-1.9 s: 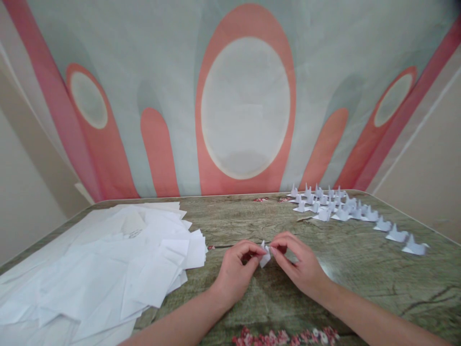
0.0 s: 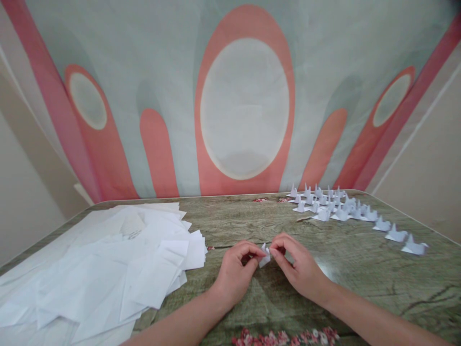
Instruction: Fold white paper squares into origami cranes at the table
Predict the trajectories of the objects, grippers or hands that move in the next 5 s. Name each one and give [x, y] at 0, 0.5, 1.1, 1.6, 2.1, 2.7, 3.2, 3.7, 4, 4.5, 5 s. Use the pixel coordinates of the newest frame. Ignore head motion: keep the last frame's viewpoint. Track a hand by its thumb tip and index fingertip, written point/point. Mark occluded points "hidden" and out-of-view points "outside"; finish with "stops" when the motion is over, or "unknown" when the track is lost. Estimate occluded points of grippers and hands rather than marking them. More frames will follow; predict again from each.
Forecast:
right hand: [275, 251]/[274, 256] [275, 249]/[274, 254] [274, 254]/[269, 250] [275, 254]/[270, 253] [278, 251]/[272, 251] [277, 252]/[272, 253] [274, 254]/[272, 252] [270, 255]/[269, 245] [269, 252]/[277, 249] [267, 259]/[272, 257] [272, 264]/[269, 266]

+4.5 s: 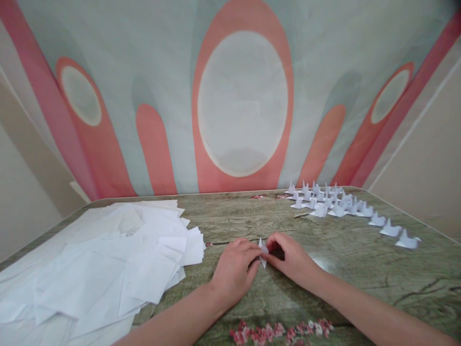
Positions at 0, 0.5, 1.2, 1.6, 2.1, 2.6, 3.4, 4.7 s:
left hand: [259, 263]/[269, 258] [258, 262]/[266, 261] [261, 260]/[263, 262] [259, 264]/[260, 262] [258, 263]/[260, 261] [260, 262]/[260, 260] [258, 252]/[256, 255] [262, 272]/[263, 261]
right hand: [264, 255]/[269, 252] [269, 259]/[266, 261] [269, 261]/[266, 260] [268, 260]/[270, 262] [267, 261]/[266, 263] [265, 257]/[265, 260] [264, 252]/[266, 258] [265, 251]/[267, 254]

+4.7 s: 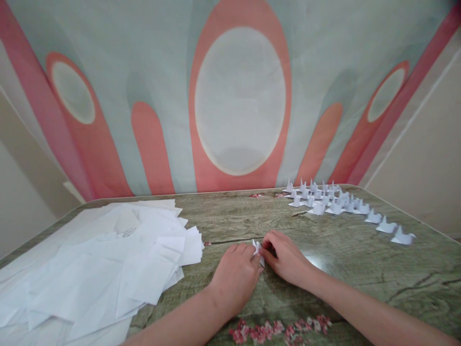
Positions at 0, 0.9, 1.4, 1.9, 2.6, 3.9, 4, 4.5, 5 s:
left hand: [261, 270]/[262, 260] [264, 272]/[264, 256] [267, 279]/[264, 257] [260, 273]/[262, 262] [251, 267]/[259, 255] [254, 262]/[260, 249] [255, 263]/[261, 249] [254, 257]/[252, 250] [254, 257]/[251, 252]
right hand: [263, 249]/[266, 252] [263, 250]/[268, 253] [278, 256]/[265, 257] [272, 260]/[266, 259] [270, 260]/[266, 259] [269, 259]/[265, 258] [269, 260]/[265, 258] [269, 259]/[263, 258] [263, 249]/[267, 248]

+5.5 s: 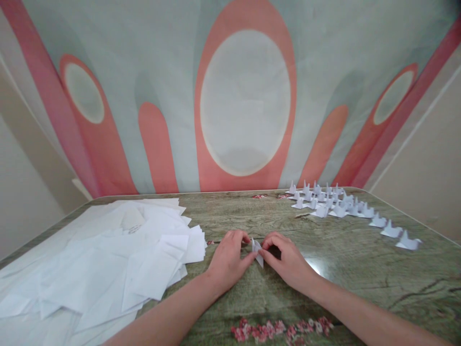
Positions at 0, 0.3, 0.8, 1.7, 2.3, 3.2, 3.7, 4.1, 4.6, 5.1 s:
left hand: [254, 255]/[250, 245] [256, 252]/[253, 232] [258, 251]/[256, 246] [260, 256]/[262, 258] [262, 257]/[261, 249] [260, 262]/[261, 262] [261, 258]/[261, 259] [261, 262]/[263, 264] [265, 267]/[264, 269] [262, 255]/[262, 261]
right hand: [262, 251]/[265, 254] [263, 252]/[265, 252] [266, 251]/[266, 255] [269, 258]/[264, 259] [271, 253]/[268, 256] [269, 261]/[267, 264] [267, 256]/[269, 261] [270, 264]/[267, 262] [271, 265]/[266, 263] [268, 255]/[269, 261]

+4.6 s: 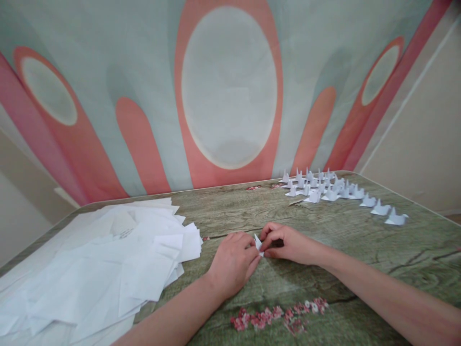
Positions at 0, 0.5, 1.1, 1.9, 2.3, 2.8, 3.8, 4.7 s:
left hand: [261, 258]/[259, 260] [257, 247]/[257, 252] [255, 246]/[255, 251] [255, 247]/[257, 251] [255, 247]/[256, 250] [256, 249]/[257, 251] [255, 246]/[255, 244] [255, 248]/[255, 244]
right hand: [266, 255]/[261, 253] [263, 246]/[264, 252] stops

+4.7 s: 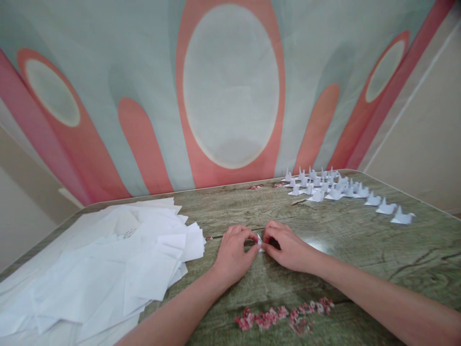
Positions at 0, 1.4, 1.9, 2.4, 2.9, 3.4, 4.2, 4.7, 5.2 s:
small white origami crane: [259, 243] [263, 244] [260, 240] [260, 241] [260, 242] [261, 244] [263, 244] [267, 254] [268, 260]
left hand: [258, 247]/[258, 243] [262, 268]/[261, 260] [261, 265]/[263, 249] [258, 264]/[263, 250] [257, 264]/[263, 251] [254, 264]/[263, 256] [254, 249]/[255, 244] [257, 254]/[256, 248] [253, 251]/[257, 250]
right hand: [266, 245]/[267, 247] [273, 246]/[266, 244] [275, 259]/[264, 250] [276, 260]/[265, 251] [275, 257]/[267, 253] [272, 246]/[260, 233] [268, 233]/[264, 236] [264, 248]/[264, 246] [266, 258]/[272, 254]

